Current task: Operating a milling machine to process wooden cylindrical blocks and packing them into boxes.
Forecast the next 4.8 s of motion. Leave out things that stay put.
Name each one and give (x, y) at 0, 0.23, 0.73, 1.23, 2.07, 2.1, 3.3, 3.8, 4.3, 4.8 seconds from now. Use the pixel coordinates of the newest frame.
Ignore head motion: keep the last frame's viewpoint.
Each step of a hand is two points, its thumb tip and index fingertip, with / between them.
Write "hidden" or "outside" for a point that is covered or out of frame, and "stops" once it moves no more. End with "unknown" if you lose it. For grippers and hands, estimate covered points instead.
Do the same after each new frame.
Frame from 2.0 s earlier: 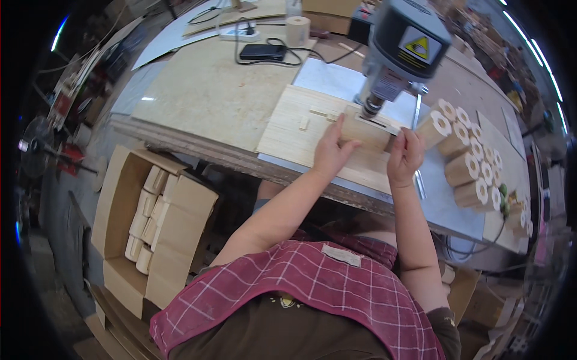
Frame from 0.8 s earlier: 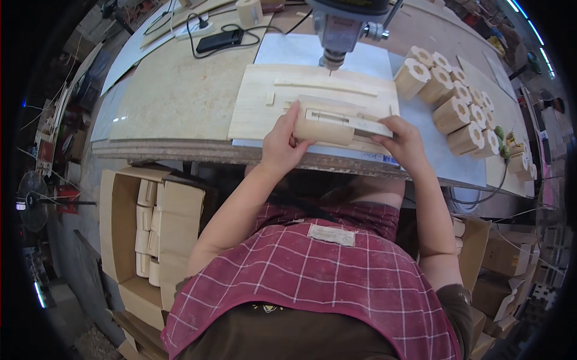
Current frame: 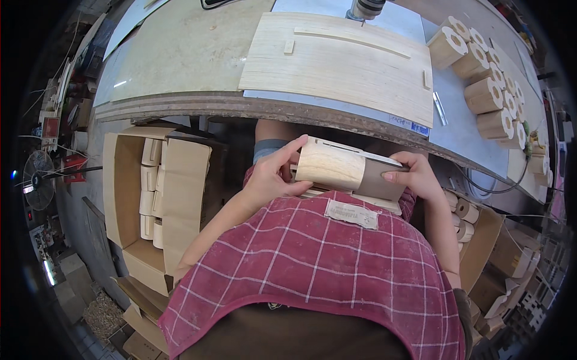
wooden cylindrical block: (330, 166) (328, 164) (264, 148) (266, 135) (283, 130) (285, 129) (335, 131) (334, 82) (354, 49) (341, 43)
slotted wooden jig: (377, 179) (376, 179) (394, 174) (379, 164) (368, 148) (370, 148) (391, 148) (391, 97) (397, 63) (388, 53)
left hand: (305, 185)/(305, 139) (307, 180)/(305, 136) (250, 161)/(238, 123) (235, 140)/(252, 131) (262, 118)/(258, 102) (263, 116)/(259, 102) (311, 115)/(306, 91) (333, 103)/(301, 50) (352, 61)/(321, 28) (343, 59)/(310, 25)
right hand: (385, 177)/(385, 166) (382, 172)/(380, 164) (426, 179)/(428, 168) (412, 173)/(415, 159) (405, 163)/(413, 147) (407, 163)/(414, 147) (403, 156)/(417, 143) (398, 101)/(412, 90) (405, 70)/(421, 61) (393, 59)/(411, 51)

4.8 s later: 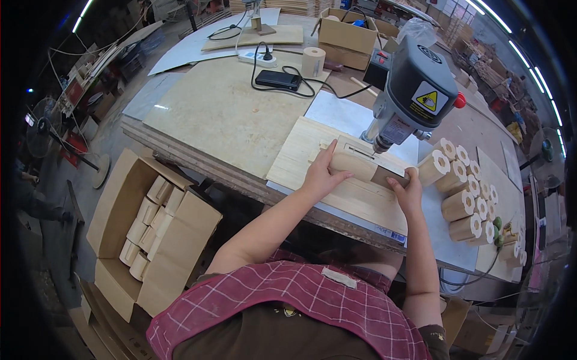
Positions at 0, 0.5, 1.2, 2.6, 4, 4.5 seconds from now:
drill press lever with red knob: (457, 102) (457, 102) (457, 102) (457, 102) (457, 102) (445, 112)
right hand: (388, 179)/(404, 173) (399, 178)/(407, 171) (382, 194)/(401, 178) (382, 196)/(399, 178) (411, 184)/(424, 163) (460, 76)/(444, 85)

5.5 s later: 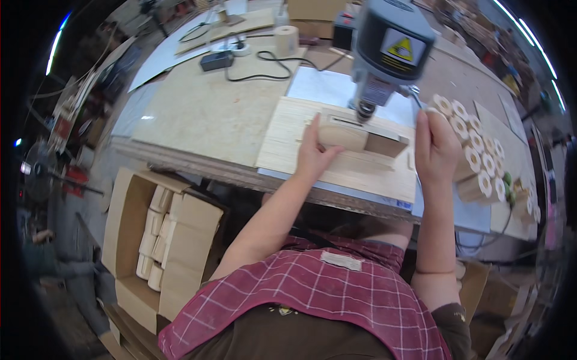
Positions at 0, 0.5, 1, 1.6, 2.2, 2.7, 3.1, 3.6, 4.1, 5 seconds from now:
wooden cylindrical block: (343, 134) (343, 136) (340, 136) (355, 138) (359, 139) (361, 138) (358, 138) (357, 139) (338, 189) (268, 194)
slotted wooden jig: (379, 145) (378, 144) (377, 145) (391, 149) (390, 147) (387, 145) (394, 148) (394, 149) (378, 199) (364, 222)
drill press lever with red knob: (418, 102) (410, 120) (421, 107) (431, 75) (413, 118) (408, 119) (429, 78) (429, 70) stops
left hand: (339, 148)/(313, 114) (343, 151)/(316, 114) (338, 150)/(312, 115) (352, 152)/(332, 117) (354, 153)/(333, 118) (355, 153)/(334, 117) (352, 152)/(332, 117) (349, 154)/(331, 118) (316, 204)/(308, 171) (255, 194)/(272, 192)
right hand: (417, 115)/(422, 130) (397, 137)/(398, 134) (416, 107)/(421, 112) (437, 39)/(427, 48) (405, 133)/(405, 136) (394, 137)/(395, 134) (433, 45)/(437, 51) (409, 103)/(409, 96) (389, 203)/(396, 192) (402, 235)/(407, 222)

